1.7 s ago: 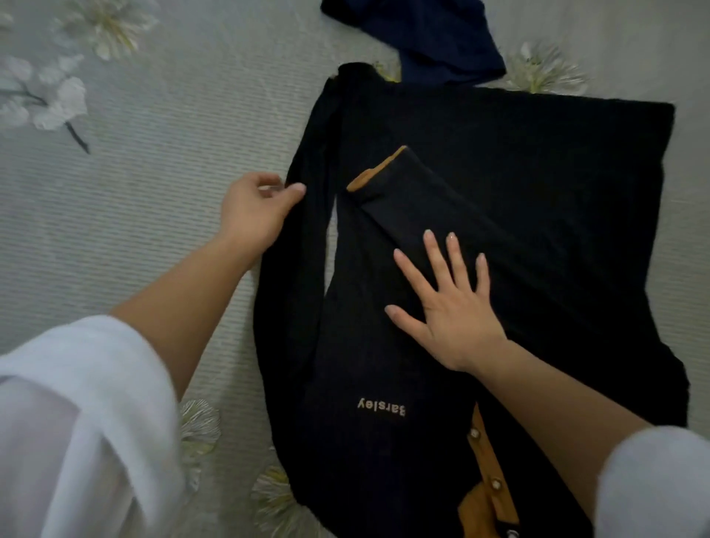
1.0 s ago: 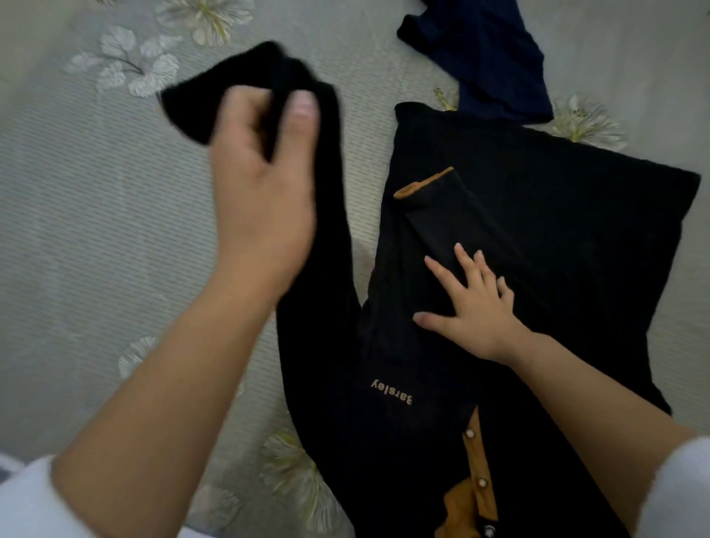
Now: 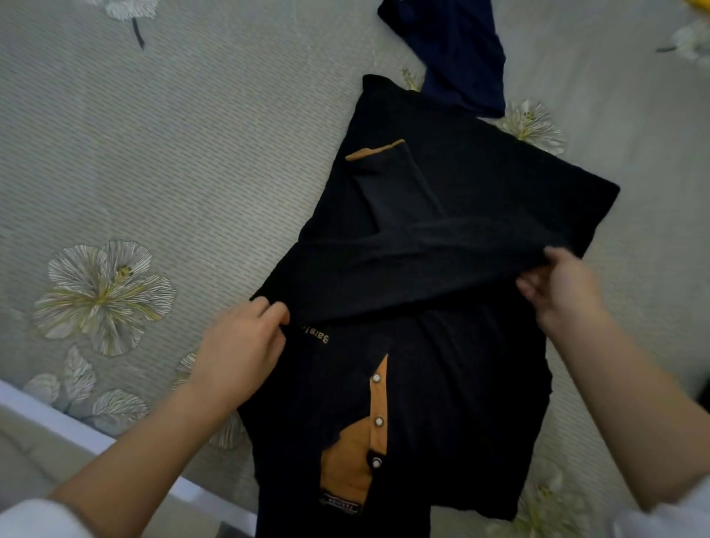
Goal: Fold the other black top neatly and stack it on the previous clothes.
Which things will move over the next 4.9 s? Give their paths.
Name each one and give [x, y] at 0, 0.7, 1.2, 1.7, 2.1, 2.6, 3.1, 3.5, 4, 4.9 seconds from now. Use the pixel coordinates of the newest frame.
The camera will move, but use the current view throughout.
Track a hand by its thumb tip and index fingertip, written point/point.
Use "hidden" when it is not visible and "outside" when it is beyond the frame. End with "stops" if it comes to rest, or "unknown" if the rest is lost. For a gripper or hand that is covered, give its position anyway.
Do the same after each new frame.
black top with tan trim: [422, 283] [423, 296] [416, 308] [421, 309] [396, 363] [419, 306] [420, 286] [422, 283] [410, 310] [409, 304]
left hand: [273, 342]/[280, 324] [260, 365]/[281, 319] [261, 443]/[306, 385] [305, 411]/[313, 405] [294, 447]/[286, 465] [370, 204]/[367, 225] [372, 178]/[370, 174] [286, 273]/[258, 263] [224, 304]/[222, 302] [442, 418]/[438, 334]
right hand: [541, 248]/[533, 244] [527, 319]/[542, 309] [441, 533]/[437, 449] [464, 466]/[445, 440] [472, 507]/[444, 507] [536, 287]/[525, 297] [518, 266]/[522, 266] [542, 388]/[550, 392] [530, 449]/[539, 444] [549, 325]/[561, 328]

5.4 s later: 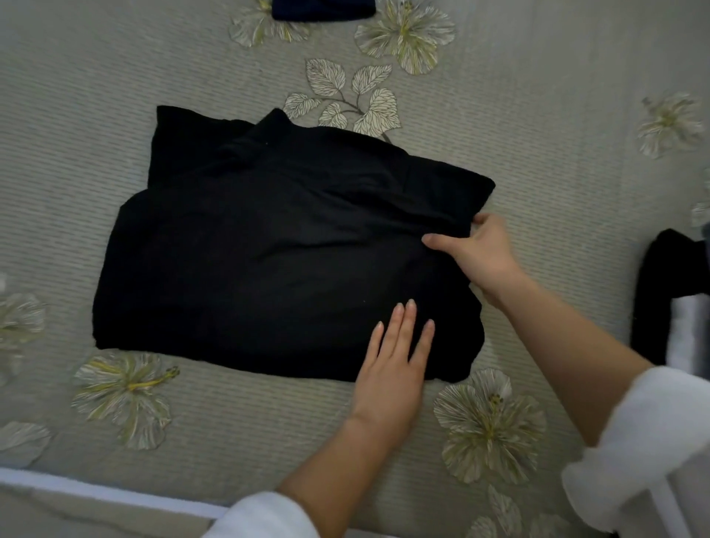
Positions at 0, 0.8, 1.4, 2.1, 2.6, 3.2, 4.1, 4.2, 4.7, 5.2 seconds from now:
black top with tan trim: [297, 253] [232, 249] [251, 246] [194, 295] [193, 323] [540, 385] outside outside outside outside
left hand: [404, 364]/[426, 318] [125, 314]/[144, 283] [146, 321]/[155, 334] [1, 316]/[26, 324] outside [584, 494]/[597, 344] outside outside outside outside
right hand: [419, 236]/[454, 225] [165, 132]/[175, 16] [210, 216]/[220, 159] [210, 224]/[270, 208] [198, 319]/[197, 297] outside outside outside outside outside

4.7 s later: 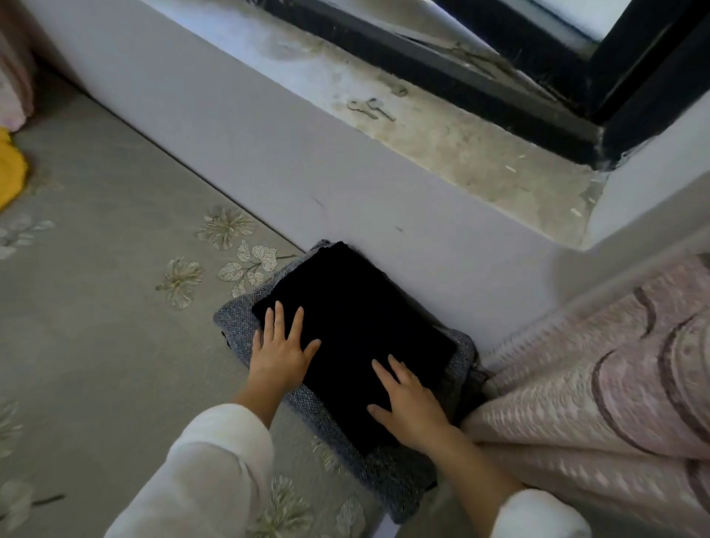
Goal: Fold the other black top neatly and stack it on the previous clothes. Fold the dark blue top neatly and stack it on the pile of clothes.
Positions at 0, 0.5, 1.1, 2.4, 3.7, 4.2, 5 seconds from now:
black top with tan trim: [353, 335] [362, 315] stops
left hand: [317, 338]/[298, 305] [253, 363]/[236, 339] outside outside outside outside outside
right hand: [368, 401]/[374, 354] [310, 387]/[313, 355] outside outside outside outside outside

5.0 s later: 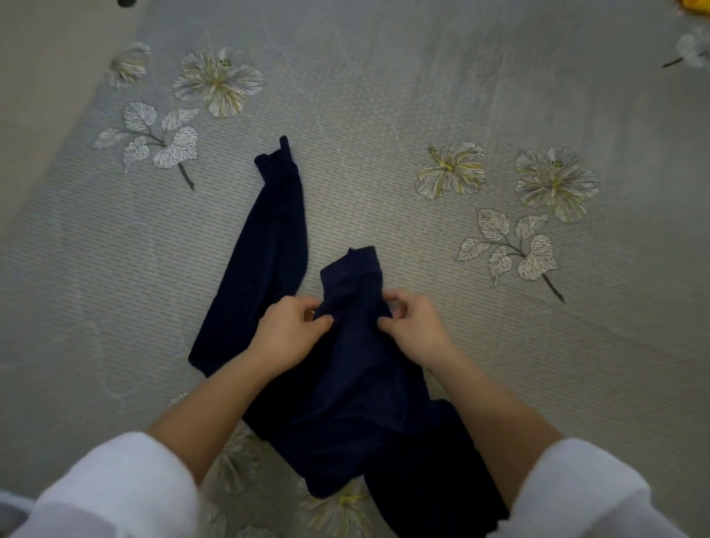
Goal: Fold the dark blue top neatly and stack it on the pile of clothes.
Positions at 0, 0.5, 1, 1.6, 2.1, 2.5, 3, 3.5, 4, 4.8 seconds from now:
dark blue long-sleeved top: [355, 399] [330, 505] outside hidden hidden hidden hidden hidden [521, 326] [438, 358]
left hand: [335, 313]/[331, 321] [296, 487]/[303, 477] [325, 525]/[322, 505] unknown
right hand: [379, 320]/[373, 298] [391, 359]/[382, 378] [355, 367]/[357, 381] unknown

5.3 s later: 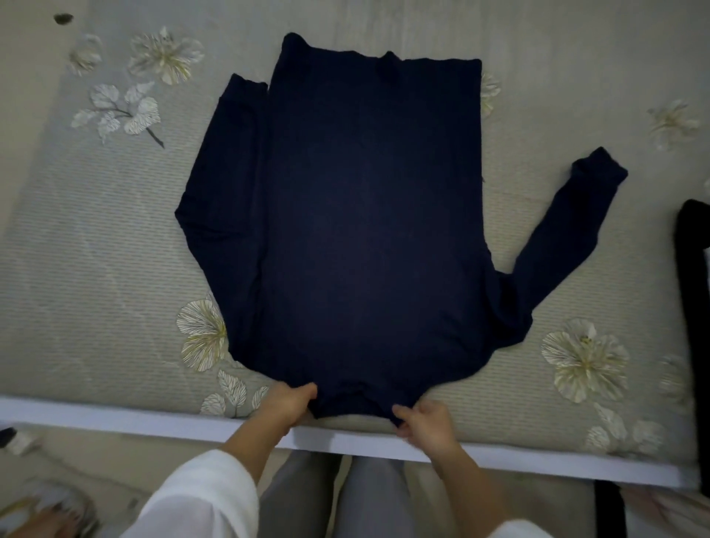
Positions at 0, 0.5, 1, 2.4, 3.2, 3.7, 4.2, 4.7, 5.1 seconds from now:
dark blue long-sleeved top: [372, 227] [375, 229] [381, 233] [355, 229] [373, 204] [367, 193] [369, 190] [367, 193] [342, 186]
left hand: [314, 391]/[302, 399] [399, 319]/[390, 309] [464, 315]/[440, 275] [458, 330]/[437, 286] [351, 118]/[337, 127] [317, 119]/[311, 108] [246, 113]/[241, 96] [218, 148]/[212, 158] [47, 115]/[67, 135]
right hand: [395, 407]/[408, 419] [499, 366]/[494, 374] [565, 248]/[576, 259] [408, 237]/[407, 207] [427, 219]/[442, 202] [406, 214]/[420, 188] [322, 190]/[329, 159] [309, 207]/[314, 178] [308, 206]/[314, 177]

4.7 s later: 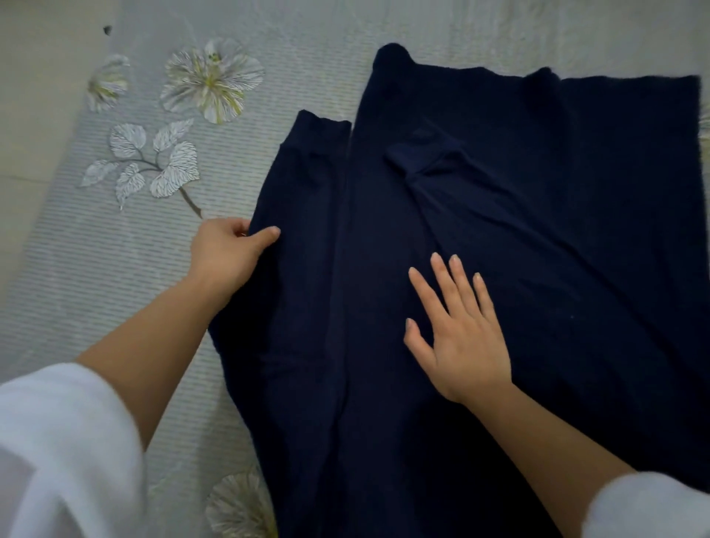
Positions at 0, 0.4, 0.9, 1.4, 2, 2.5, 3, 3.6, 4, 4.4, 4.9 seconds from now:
dark blue long-sleeved top: [505, 300] [494, 323] [472, 322] [488, 316] [498, 337] [507, 333] [516, 338] [514, 340] [509, 333] [501, 338] [499, 340]
left hand: [277, 224]/[267, 235] [26, 191]/[57, 217] [155, 248]/[154, 258] [211, 242]/[212, 244] [418, 273]/[398, 283] [363, 417]/[313, 368] [348, 484]/[368, 413] outside/[396, 492] [406, 385]/[395, 334] [320, 349]/[299, 311] outside/[395, 476]
right hand: [410, 319]/[418, 269] [411, 319]/[418, 269] [409, 319]/[419, 270] [411, 319]/[418, 269] [465, 293]/[450, 281] [484, 260]/[499, 257] [620, 129]/[621, 119] [668, 225]/[663, 181] [628, 280]/[636, 266] [624, 277]/[644, 267] [668, 226]/[670, 169]

